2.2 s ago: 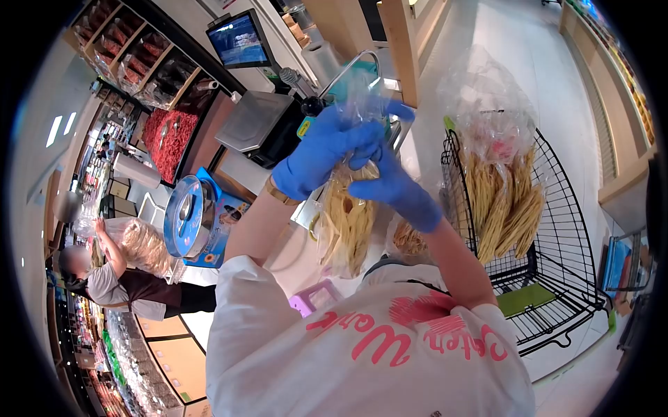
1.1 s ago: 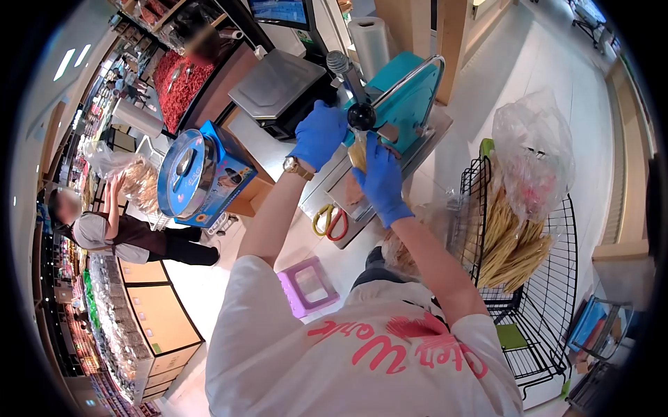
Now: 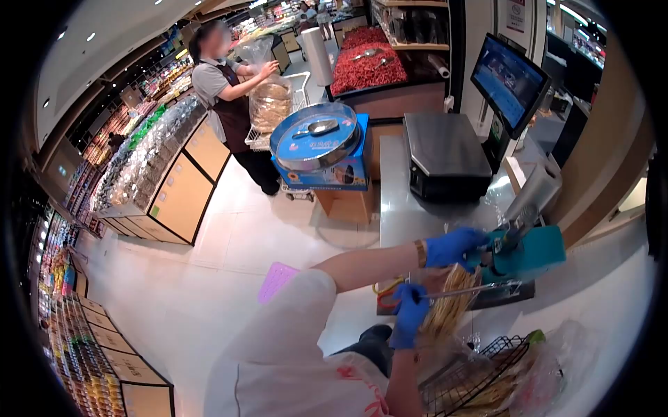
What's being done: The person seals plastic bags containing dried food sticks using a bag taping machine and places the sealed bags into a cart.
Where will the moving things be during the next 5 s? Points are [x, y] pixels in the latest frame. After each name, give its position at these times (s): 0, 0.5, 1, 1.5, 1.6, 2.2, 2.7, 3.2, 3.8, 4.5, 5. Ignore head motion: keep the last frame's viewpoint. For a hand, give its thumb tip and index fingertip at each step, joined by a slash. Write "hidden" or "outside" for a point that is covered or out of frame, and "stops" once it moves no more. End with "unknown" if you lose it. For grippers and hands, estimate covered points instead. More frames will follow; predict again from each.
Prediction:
clear bag of dried yellow sticks: [451, 295] [425, 294] [468, 329] hidden hidden outside [457, 410] outside stops
clear bag of dried yellow sticks: hidden hidden hidden hidden hidden hidden hidden [433, 359] [450, 396] [471, 400] [465, 375]
metal bag sealer lever with black knob: [470, 290] [509, 298] [552, 265] stops
left hand: [486, 242]/[490, 245] [488, 246]/[490, 249] [489, 294]/[494, 290] outside outside [442, 358]/[456, 355] [420, 391]/[437, 384] [418, 367]/[417, 365] [471, 402]/[501, 381] [536, 360]/[521, 368] [525, 352]/[532, 341]
right hand: [406, 287]/[406, 289] [463, 271]/[447, 279] [505, 336]/[508, 323] unknown

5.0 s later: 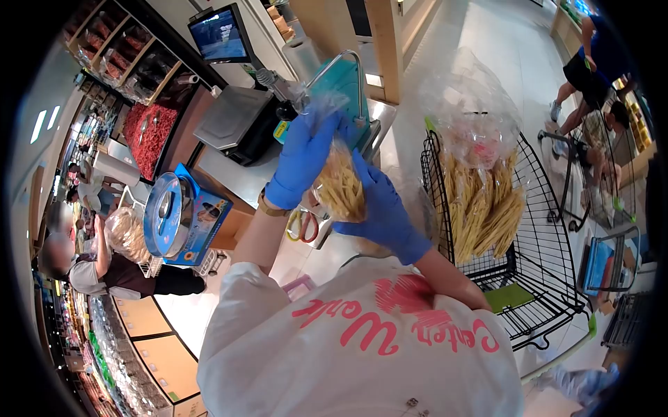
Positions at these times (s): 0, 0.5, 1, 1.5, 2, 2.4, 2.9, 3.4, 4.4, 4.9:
clear bag of dried yellow sticks: [339, 182] [324, 180] [327, 195] [329, 194] [316, 180] [315, 173] [316, 176] [322, 173] [334, 176] [394, 166]
metal bag sealer lever with black knob: [320, 73] [320, 73] [320, 73] [320, 73] [320, 73] [320, 73] [320, 73] [315, 153] [320, 74] [320, 74]
left hand: [335, 117]/[337, 109] [315, 130]/[321, 133] [295, 128]/[297, 130] [299, 121]/[286, 125] [283, 122]/[286, 122] [277, 121]/[289, 121] [275, 122]/[287, 117] [275, 122]/[289, 117] [292, 128]/[296, 130] [346, 126]/[358, 91]
right hand: [338, 219]/[357, 155] [316, 201]/[335, 160] [300, 162]/[306, 143] [301, 139]/[308, 141] [298, 164]/[306, 131] [302, 174]/[304, 140] [310, 140]/[309, 129] [282, 210]/[284, 211] [354, 109]/[343, 115] [413, 121]/[407, 104]

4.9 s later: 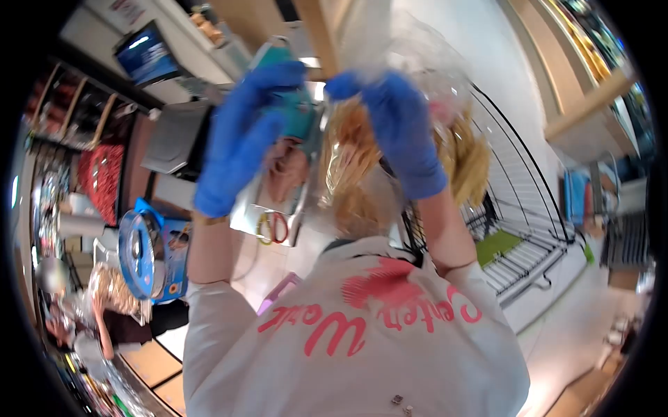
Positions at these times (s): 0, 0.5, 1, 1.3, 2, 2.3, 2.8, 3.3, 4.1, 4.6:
clear bag of dried yellow sticks: [350, 146] [504, 193] [464, 173] [445, 176] [450, 180] stops
clear bag of dried yellow sticks: hidden hidden hidden [358, 202] [356, 199] [352, 183] [341, 183] [327, 147] [311, 167] [304, 164]
left hand: [284, 116]/[291, 73] [297, 163]/[307, 152] [333, 192]/[336, 187] [356, 227]/[351, 219] [354, 200]/[354, 201] [343, 167]/[348, 165] [354, 170]/[344, 143] [327, 126]/[319, 84] [301, 72]/[310, 72] [277, 102]/[299, 111]
right hand: [360, 93]/[350, 76] [536, 157]/[524, 157] [466, 172]/[464, 173] [445, 160]/[450, 153] [384, 201]/[382, 182] [354, 188]/[356, 153] [330, 158]/[327, 142] [329, 181]/[322, 108] [293, 154]/[289, 128] [300, 162]/[288, 120]

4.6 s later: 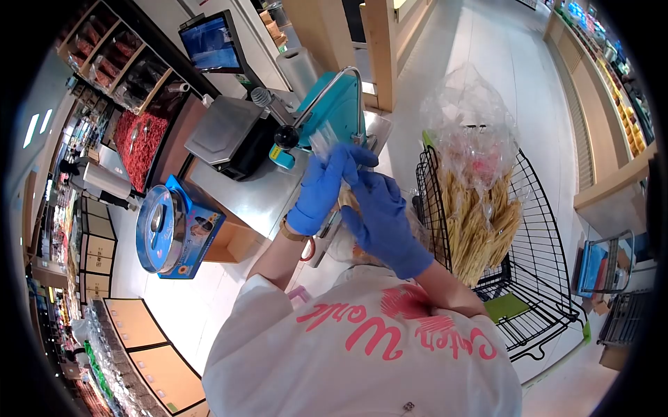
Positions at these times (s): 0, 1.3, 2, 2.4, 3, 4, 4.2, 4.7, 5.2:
clear bag of dried yellow sticks: [357, 208] [333, 195] [328, 206] [328, 199] [337, 200] [486, 215] [542, 266] [517, 270] [501, 247]
metal bag sealer lever with black knob: [322, 95] [322, 95] [322, 95] [313, 162] [314, 136] [320, 100] [321, 92] stops
left hand: [346, 145]/[363, 157] [283, 144]/[281, 135] [278, 138]/[284, 141] [280, 139]/[285, 142] [283, 139]/[279, 140] [417, 174]/[430, 132] [387, 172]/[397, 160] [352, 229]/[358, 223] [381, 260]/[374, 249]
right hand: [352, 203]/[352, 164] [300, 188]/[304, 155] [296, 142]/[294, 148] [276, 218]/[278, 222] [274, 186]/[276, 193] [563, 209]/[547, 190] [618, 275]/[610, 253] [551, 257]/[546, 253] [516, 236]/[520, 233]

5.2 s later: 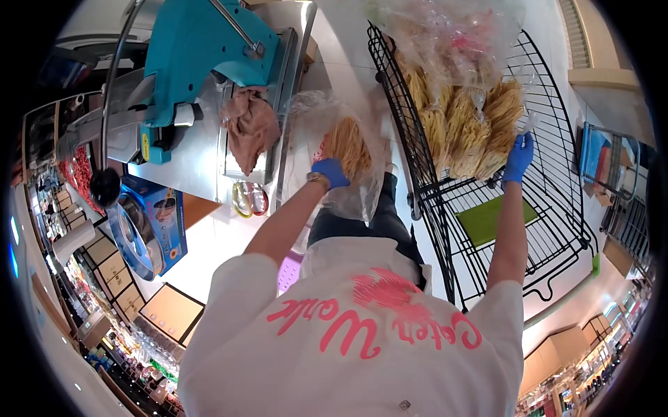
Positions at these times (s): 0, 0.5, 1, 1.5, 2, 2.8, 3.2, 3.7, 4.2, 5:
clear bag of dried yellow sticks: hidden [353, 149] [343, 170] [355, 171] [330, 178] [212, 264] [205, 255] [213, 288] [197, 314] [222, 169]
left hand: [349, 183]/[338, 168] [340, 178]/[336, 181] [333, 209]/[327, 207] [320, 191]/[319, 190] [365, 202]/[332, 132] [126, 269]/[131, 226] [150, 234]/[126, 169] [139, 227]/[142, 207] [102, 317]/[138, 298] [158, 129]/[147, 128]
right hand: [521, 136]/[526, 130] [440, 176]/[438, 157] [372, 188]/[363, 172] [382, 172]/[379, 174] [332, 225]/[326, 208] [248, 249]/[203, 181] [200, 269]/[166, 183] [187, 286]/[157, 250] [186, 291]/[160, 255] [187, 167]/[171, 140]

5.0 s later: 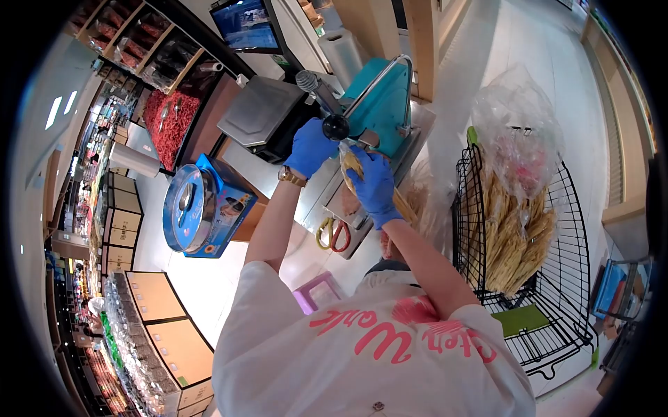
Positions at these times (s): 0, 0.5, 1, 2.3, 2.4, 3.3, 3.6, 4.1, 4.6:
clear bag of dried yellow sticks: [371, 186] [365, 186] [375, 179] [387, 177] [383, 174] [361, 183] [391, 194] [431, 244] [578, 299]
metal bag sealer lever with black knob: [371, 87] [371, 87] [371, 87] [368, 107] [370, 114] [370, 95] [375, 80] stops
left hand: [342, 134]/[330, 127] [325, 132]/[325, 123] [332, 133]/[329, 127] [324, 137]/[330, 131] [327, 135]/[332, 132] [332, 137]/[333, 133] [373, 151]/[377, 150] [442, 163]/[452, 162] [446, 206]/[461, 173]
right hand: [350, 169]/[355, 146] [324, 195]/[334, 161] [347, 168]/[360, 149] [321, 138]/[315, 146] [318, 155]/[319, 162] [322, 124]/[322, 136] [420, 168]/[420, 147] [435, 206]/[432, 188] unknown

